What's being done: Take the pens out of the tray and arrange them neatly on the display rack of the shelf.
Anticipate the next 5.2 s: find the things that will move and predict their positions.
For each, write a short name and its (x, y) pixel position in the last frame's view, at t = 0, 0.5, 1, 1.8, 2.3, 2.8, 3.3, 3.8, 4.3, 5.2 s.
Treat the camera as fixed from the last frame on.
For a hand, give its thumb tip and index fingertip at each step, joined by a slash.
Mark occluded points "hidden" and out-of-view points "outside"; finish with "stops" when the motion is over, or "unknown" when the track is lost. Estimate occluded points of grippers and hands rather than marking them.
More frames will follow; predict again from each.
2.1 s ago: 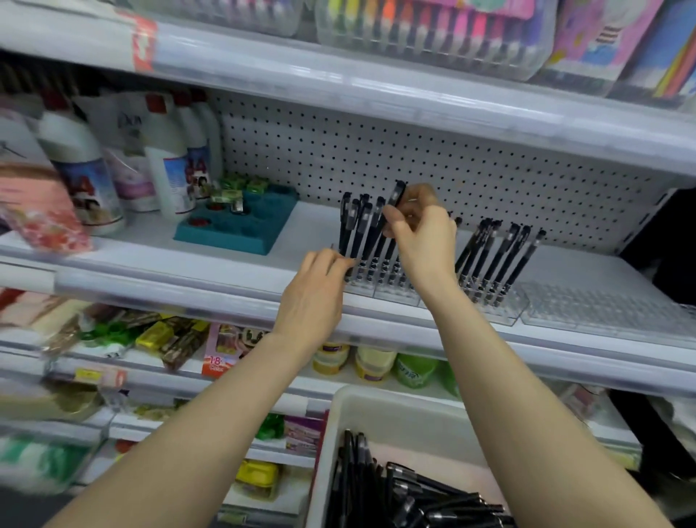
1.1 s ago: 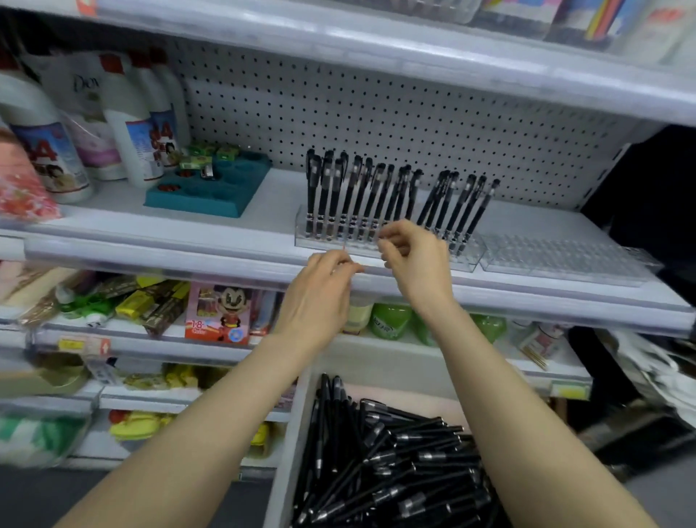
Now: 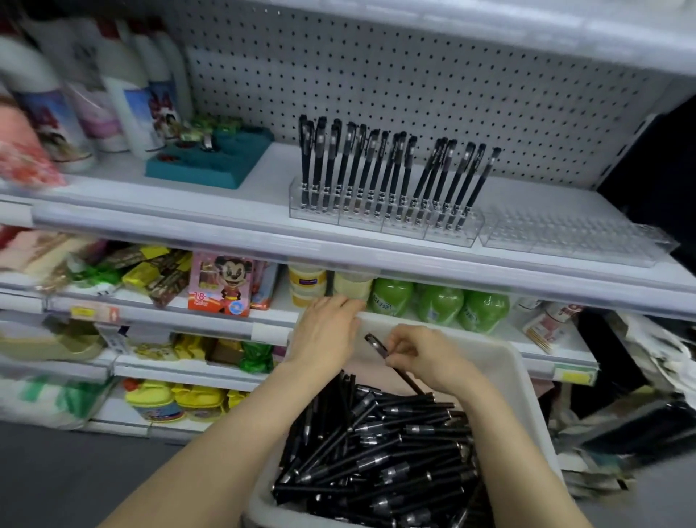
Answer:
black gel pen: (394, 365) (400, 173) (346, 145) (340, 166) (340, 166) (340, 166) (340, 166) (340, 166) hidden hidden
black gel pen: hidden hidden hidden hidden hidden (371, 364) (407, 317) (401, 219) (366, 143) (354, 168)
left hand: (352, 318)/(364, 298) (310, 211)/(323, 185) (305, 220)/(319, 189) (311, 241)/(328, 209) (340, 328)/(353, 300) (351, 322)/(359, 299) (382, 318)/(385, 311) (340, 217)/(336, 188) (319, 221)/(328, 191) (316, 224)/(328, 192)
right hand: (389, 361)/(389, 354) (401, 162)/(406, 166) (349, 134)/(353, 137) (368, 204)/(366, 194) (360, 364)/(361, 368) (378, 337)/(379, 334) (423, 309)/(415, 302) (398, 227)/(399, 217) (363, 144)/(362, 154) (352, 179)/(354, 187)

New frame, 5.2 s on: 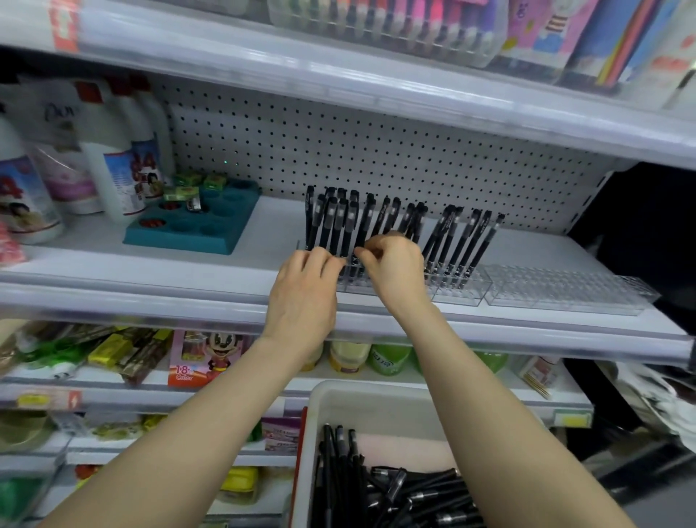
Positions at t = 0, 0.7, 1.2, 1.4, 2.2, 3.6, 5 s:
black gel pen: hidden hidden (371, 499) (402, 449) (398, 222) hidden hidden
left hand: (323, 293)/(336, 260) (343, 408)/(350, 379) (341, 410)/(347, 379) (342, 401)/(356, 369) (330, 301)/(342, 260) (348, 386)/(357, 375) (359, 385)/(363, 367)
right hand: (359, 245)/(361, 251) (400, 404)/(395, 404) (404, 483)/(393, 472) (419, 438)/(411, 428) (417, 194)/(415, 184) outside (413, 410)/(416, 404)

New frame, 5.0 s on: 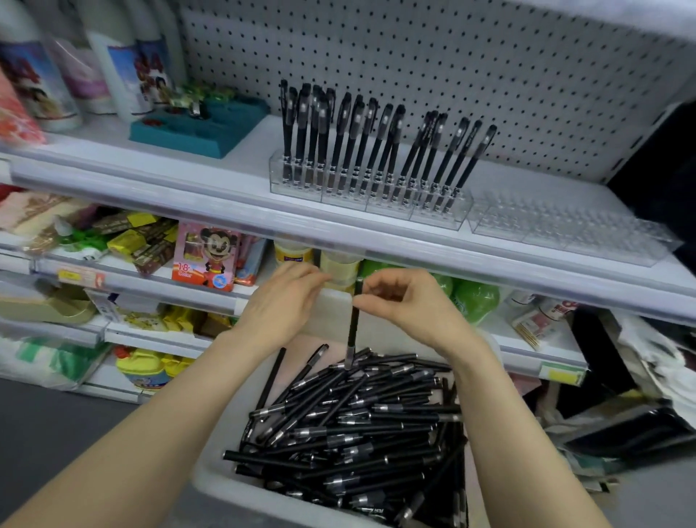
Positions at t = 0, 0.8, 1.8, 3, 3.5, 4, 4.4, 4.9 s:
black gel pen: (353, 323) (417, 160) (363, 153) hidden hidden hidden hidden hidden
black gel pen: hidden hidden hidden (371, 347) (415, 140) (378, 144) (375, 153) hidden
left hand: (319, 285)/(329, 274) (332, 185)/(333, 159) (316, 202)/(325, 166) (336, 284)/(339, 282) (337, 202)/(343, 164) (339, 206)/(341, 170) (336, 206)/(341, 169) (349, 286)/(349, 279)
right hand: (353, 302)/(359, 300) (420, 178)/(418, 165) (364, 157)/(367, 159) (371, 353)/(365, 344) (418, 134)/(424, 133) (379, 138)/(384, 136) (377, 153)/(380, 150) (389, 264)/(381, 258)

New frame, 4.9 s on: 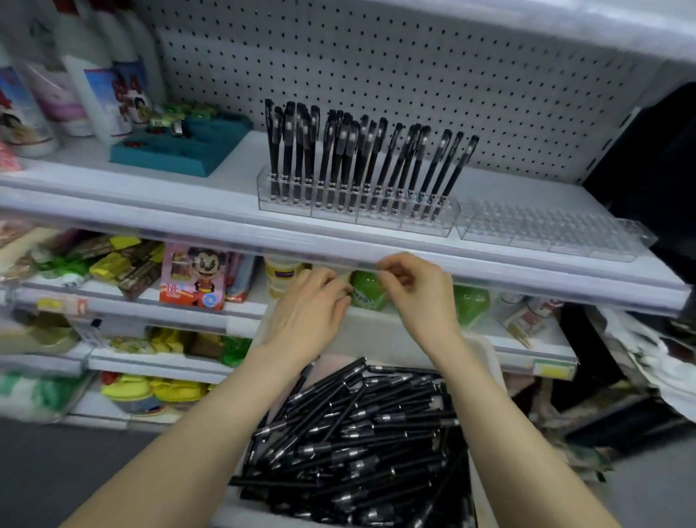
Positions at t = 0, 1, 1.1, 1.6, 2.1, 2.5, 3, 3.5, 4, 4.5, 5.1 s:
black gel pen: (405, 370) (400, 336) (406, 289) (399, 135) (378, 161) hidden hidden hidden hidden hidden hidden
black gel pen: hidden hidden hidden hidden hidden (328, 377) (320, 390) (360, 363) (394, 308) (428, 128) (386, 168)
left hand: (344, 298)/(343, 291) (341, 320)/(341, 304) (350, 301)/(350, 294) (343, 222)/(341, 185) (342, 222)/(342, 185) (337, 240)/(345, 203) (340, 318)/(343, 306) (347, 305)/(352, 304) (382, 306)/(364, 313) (351, 219)/(345, 189) (348, 228)/(345, 190)
right hand: (383, 275)/(375, 270) (388, 315)/(388, 312) (403, 268)/(403, 264) (413, 115)/(414, 111) (383, 148)/(386, 152) (396, 200)/(392, 192) (364, 384)/(351, 378) (391, 355)/(387, 351) (374, 318)/(368, 309) (421, 139)/(422, 140) (386, 175)/(388, 177)

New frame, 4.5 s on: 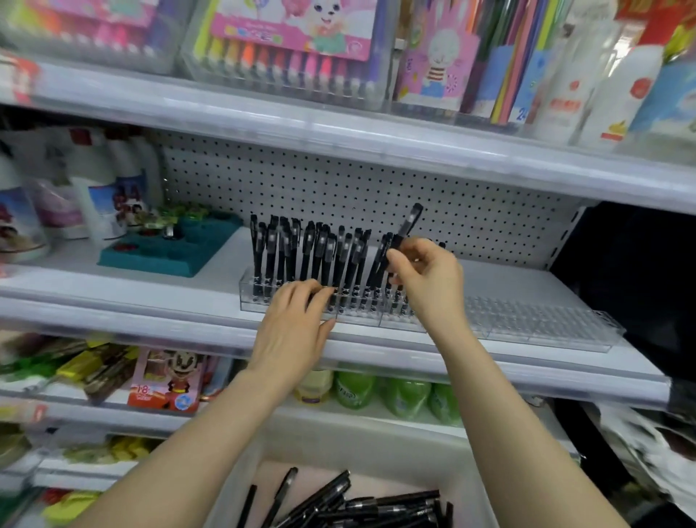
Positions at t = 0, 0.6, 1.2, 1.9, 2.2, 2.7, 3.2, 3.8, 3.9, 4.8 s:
black gel pen: (396, 245) (362, 272) hidden hidden hidden hidden hidden hidden hidden hidden
black gel pen: hidden hidden hidden (334, 462) (343, 446) (366, 381) (410, 250) (376, 273) (375, 274) hidden
left hand: (330, 321)/(324, 290) (327, 329)/(325, 291) (301, 426)/(295, 407) (310, 412)/(309, 403) (343, 436)/(328, 439) (352, 413)/(340, 422) (339, 324)/(339, 288) (339, 320)/(337, 287) (339, 320)/(338, 286) (291, 438)/(296, 406)
right hand: (392, 250)/(393, 251) (363, 277)/(365, 277) (342, 489)/(341, 488) (340, 471)/(344, 472) (347, 450)/(345, 452) (368, 387)/(373, 371) (419, 240)/(421, 239) (377, 264)/(379, 262) (377, 264)/(380, 262) outside/(290, 524)

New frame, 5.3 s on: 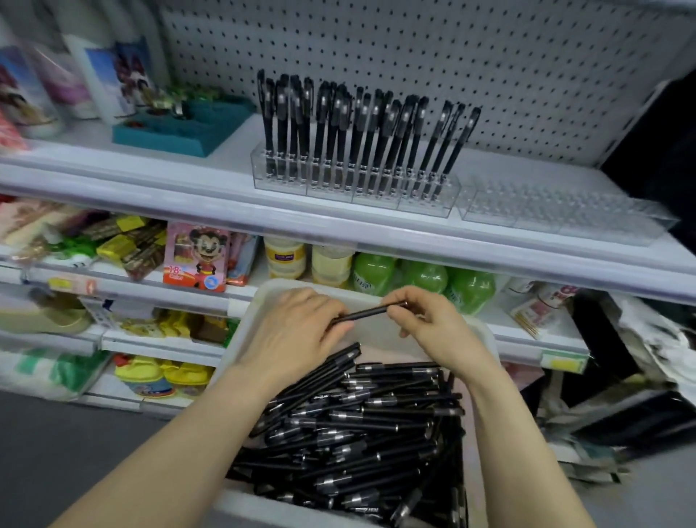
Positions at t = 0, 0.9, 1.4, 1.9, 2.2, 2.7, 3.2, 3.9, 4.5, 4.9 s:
black gel pen: (370, 312) (445, 115) (404, 151) hidden hidden hidden hidden hidden hidden hidden
black gel pen: hidden hidden hidden (319, 364) (319, 364) (328, 365) (365, 310) (437, 163) (443, 113) (430, 132)
left hand: (349, 321)/(339, 322) (368, 207)/(366, 164) (364, 209)/(364, 168) (332, 264)/(333, 238) (315, 314)/(323, 281) (321, 310)/(325, 283) (350, 307)/(336, 309) (391, 173)/(378, 121) (369, 195)/(368, 171) (371, 198)/(369, 171)
right hand: (390, 310)/(383, 306) (442, 120)/(440, 127) (405, 155)/(405, 159) (412, 191)/(407, 185) (354, 339)/(347, 337) (353, 360)/(347, 356) (381, 312)/(372, 304) (436, 163)/(429, 158) (440, 114)/(438, 122) (427, 137)/(426, 143)

